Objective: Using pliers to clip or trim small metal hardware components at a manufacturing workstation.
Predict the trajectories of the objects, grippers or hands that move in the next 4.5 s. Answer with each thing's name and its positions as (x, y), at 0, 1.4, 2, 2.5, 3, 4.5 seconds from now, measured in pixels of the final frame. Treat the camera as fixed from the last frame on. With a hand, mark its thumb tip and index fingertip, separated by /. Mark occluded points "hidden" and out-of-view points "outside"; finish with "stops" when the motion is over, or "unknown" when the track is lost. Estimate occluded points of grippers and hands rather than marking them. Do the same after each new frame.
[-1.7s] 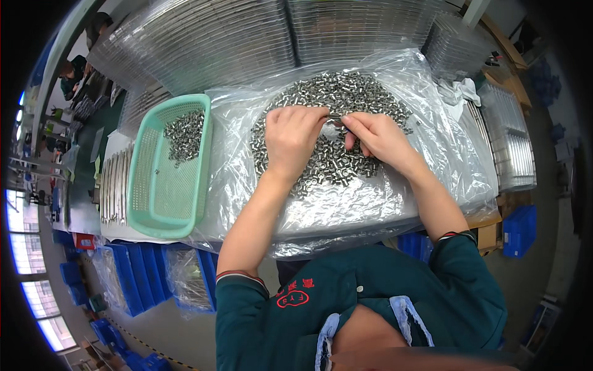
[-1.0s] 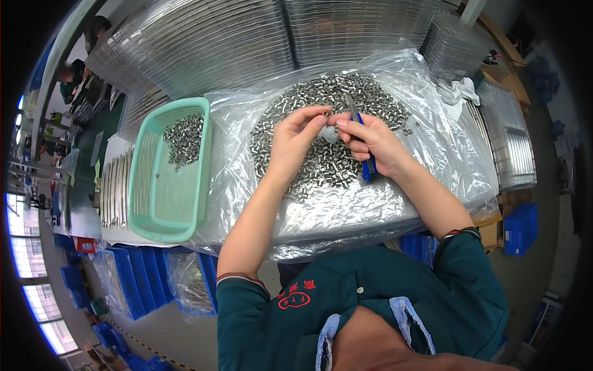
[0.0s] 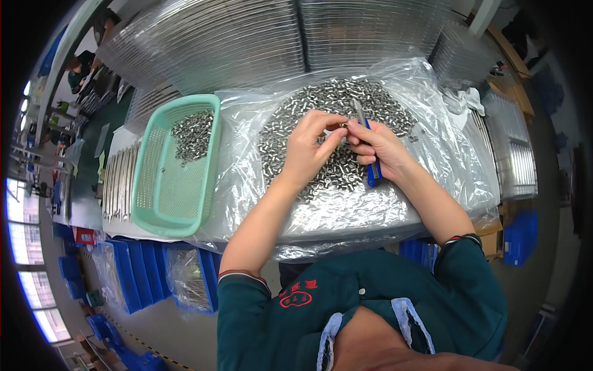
blue utility knife: (368, 145) (379, 135) (378, 137) (375, 140) (371, 141) (371, 145)
left hand: (343, 129)/(342, 118) (301, 101)/(302, 95) (346, 140)/(341, 128) (344, 139)/(343, 131) (337, 121)/(333, 112) (341, 126)/(344, 116)
right hand: (352, 121)/(348, 129) (378, 101)/(358, 108) (373, 104)/(353, 109) (368, 106)/(348, 112) (357, 115)/(343, 118) (355, 121)/(353, 127)

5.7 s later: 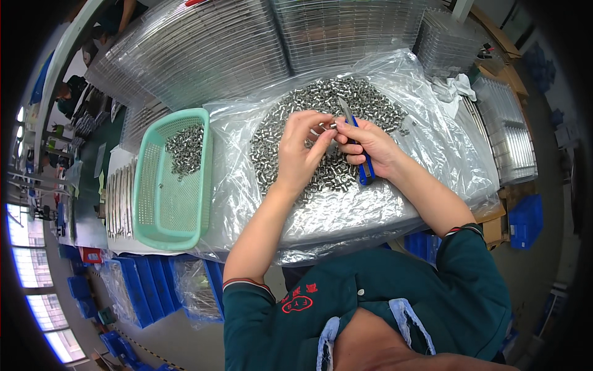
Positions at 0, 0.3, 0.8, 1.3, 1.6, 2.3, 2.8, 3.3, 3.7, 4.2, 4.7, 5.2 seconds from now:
blue utility knife: (359, 144) (358, 143) (358, 145) (356, 143) (360, 142) (364, 137) (361, 138) (362, 137) (360, 141) (366, 134) (361, 138) (359, 144)
small metal sleeve: (334, 125) (333, 125) (334, 126) (293, 104) hidden hidden hidden hidden hidden hidden hidden hidden
small metal sleeve: hidden hidden hidden hidden hidden hidden hidden hidden (330, 121) (344, 110) (330, 120) (335, 123)
left hand: (331, 131)/(328, 118) (331, 131)/(328, 119) (335, 133)/(329, 119) (282, 110)/(290, 103) (211, 113)/(228, 98) (312, 131)/(310, 127) (315, 133)/(315, 128) (320, 135)/(318, 130) (324, 125)/(324, 117) (322, 125)/(321, 107) (322, 124)/(311, 98) (328, 128)/(318, 102)
right hand: (340, 121)/(339, 128) (340, 121)/(339, 131) (340, 119)/(340, 132) (343, 114)/(331, 126) (345, 113)/(331, 124) (351, 108)/(331, 109) (346, 111)/(330, 113) (345, 113)/(330, 112) (337, 120)/(334, 124) (351, 105)/(347, 115) (343, 117)/(334, 118) (341, 115)/(329, 125)

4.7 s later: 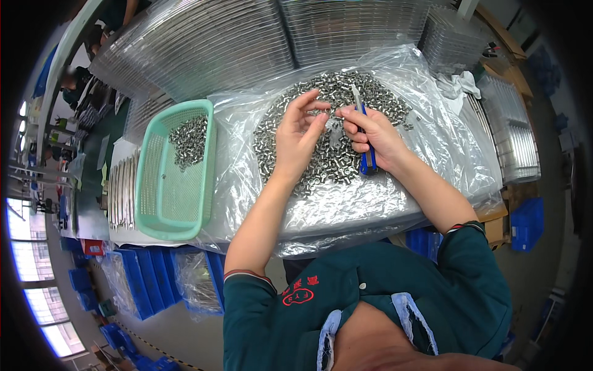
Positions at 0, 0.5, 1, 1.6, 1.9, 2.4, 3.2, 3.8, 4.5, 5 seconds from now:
left hand: (325, 116)/(315, 91) (331, 121)/(322, 95) (336, 124)/(331, 111) (332, 121)/(329, 110) (334, 122)/(332, 111) (335, 123)/(332, 108) (330, 122)/(323, 108) (329, 120)/(328, 106) (300, 116)/(298, 111) (307, 123)/(307, 117)
right hand: (347, 109)/(338, 111) (345, 108)/(333, 117) (345, 110)/(339, 121) (342, 115)/(341, 120) (343, 113)/(345, 121) (342, 115)/(343, 119) (341, 113)/(333, 121) (343, 111)/(335, 122) (350, 104)/(336, 112) (348, 105)/(335, 113)

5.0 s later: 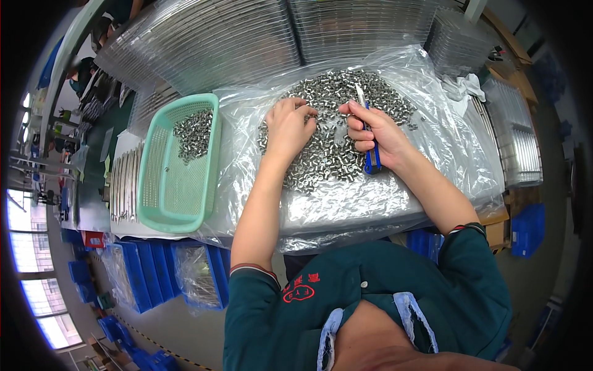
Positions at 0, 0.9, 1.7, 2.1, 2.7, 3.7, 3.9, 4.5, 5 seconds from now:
blue utility knife: (368, 130) (366, 133) (365, 134) (366, 134) (365, 135) (369, 112) (361, 120) (359, 117) (364, 130)
small metal sleeve: hidden (336, 112) (339, 116) (346, 111) (341, 113) (321, 101) (322, 102) (326, 103) (316, 104)
left hand: (313, 119)/(312, 113) (335, 116)/(336, 109) (339, 122)/(333, 112) (325, 116)/(320, 113) (338, 120)/(335, 111) (321, 106)/(321, 95) (320, 107)/(321, 97) (320, 107)/(322, 101) (310, 105)/(317, 96)
right hand: (354, 102)/(341, 110) (345, 112)/(349, 120) (347, 110)/(347, 122) (351, 105)/(335, 117) (348, 111)/(349, 121) (358, 105)/(352, 98) (347, 118)/(344, 105) (350, 115)/(347, 101) (356, 105)/(339, 107)

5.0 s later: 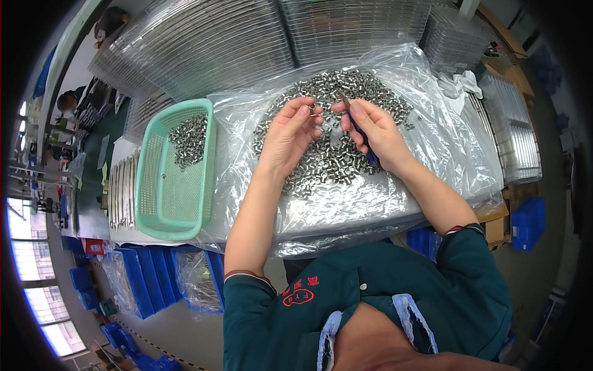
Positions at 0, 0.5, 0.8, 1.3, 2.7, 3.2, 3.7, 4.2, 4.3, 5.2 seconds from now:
small metal sleeve: (310, 107) (320, 112) (336, 118) (336, 115) (337, 118) (335, 116) (243, 153) (172, 190) stops
left hand: (305, 107)/(311, 98) (319, 115)/(319, 99) (332, 121)/(325, 98) (331, 122)/(329, 110) (335, 125)/(335, 108) (336, 124)/(332, 111) (264, 101)/(272, 92) (297, 107)/(296, 101) (303, 118)/(301, 113) (314, 114)/(310, 110)
right hand: (351, 107)/(334, 109) (340, 117)/(330, 121) (343, 113)/(331, 122) (343, 114)/(346, 125) (343, 114)/(345, 125) (343, 113)/(341, 126) (344, 110)/(330, 120) (352, 103)/(340, 111) (352, 105)/(339, 106) (346, 111)/(334, 112)

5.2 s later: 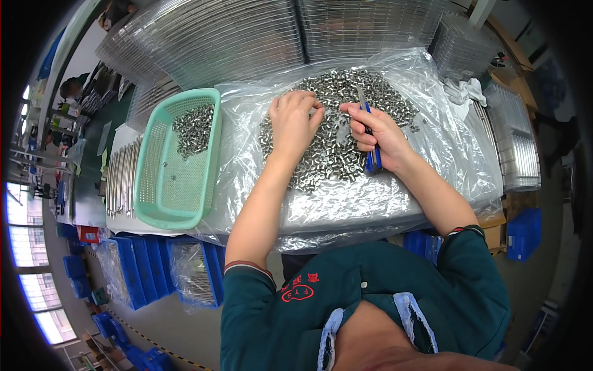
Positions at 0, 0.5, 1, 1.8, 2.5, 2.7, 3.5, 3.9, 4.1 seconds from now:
blue utility knife: (369, 131) (367, 132) (368, 134) (368, 134) (368, 134) (367, 135) (363, 128) (354, 118) (358, 125)
small metal sleeve: hidden (342, 112) (344, 116) (344, 114) (345, 114) (343, 114) (330, 102) (333, 106) (336, 109)
left hand: (322, 110)/(318, 106) (339, 118)/(335, 106) (343, 119)/(340, 109) (342, 121)/(341, 109) (341, 120)/(340, 106) (341, 120)/(338, 107) (326, 109)/(323, 98) (328, 110)/(328, 102) (330, 113)/(331, 105)
right hand: (354, 109)/(342, 109) (350, 111)/(347, 118) (351, 110)/(342, 119) (353, 112)/(351, 120) (352, 113)/(351, 118) (351, 113)/(351, 121) (356, 110)/(348, 113) (353, 117)/(349, 114) (354, 118)/(349, 119)

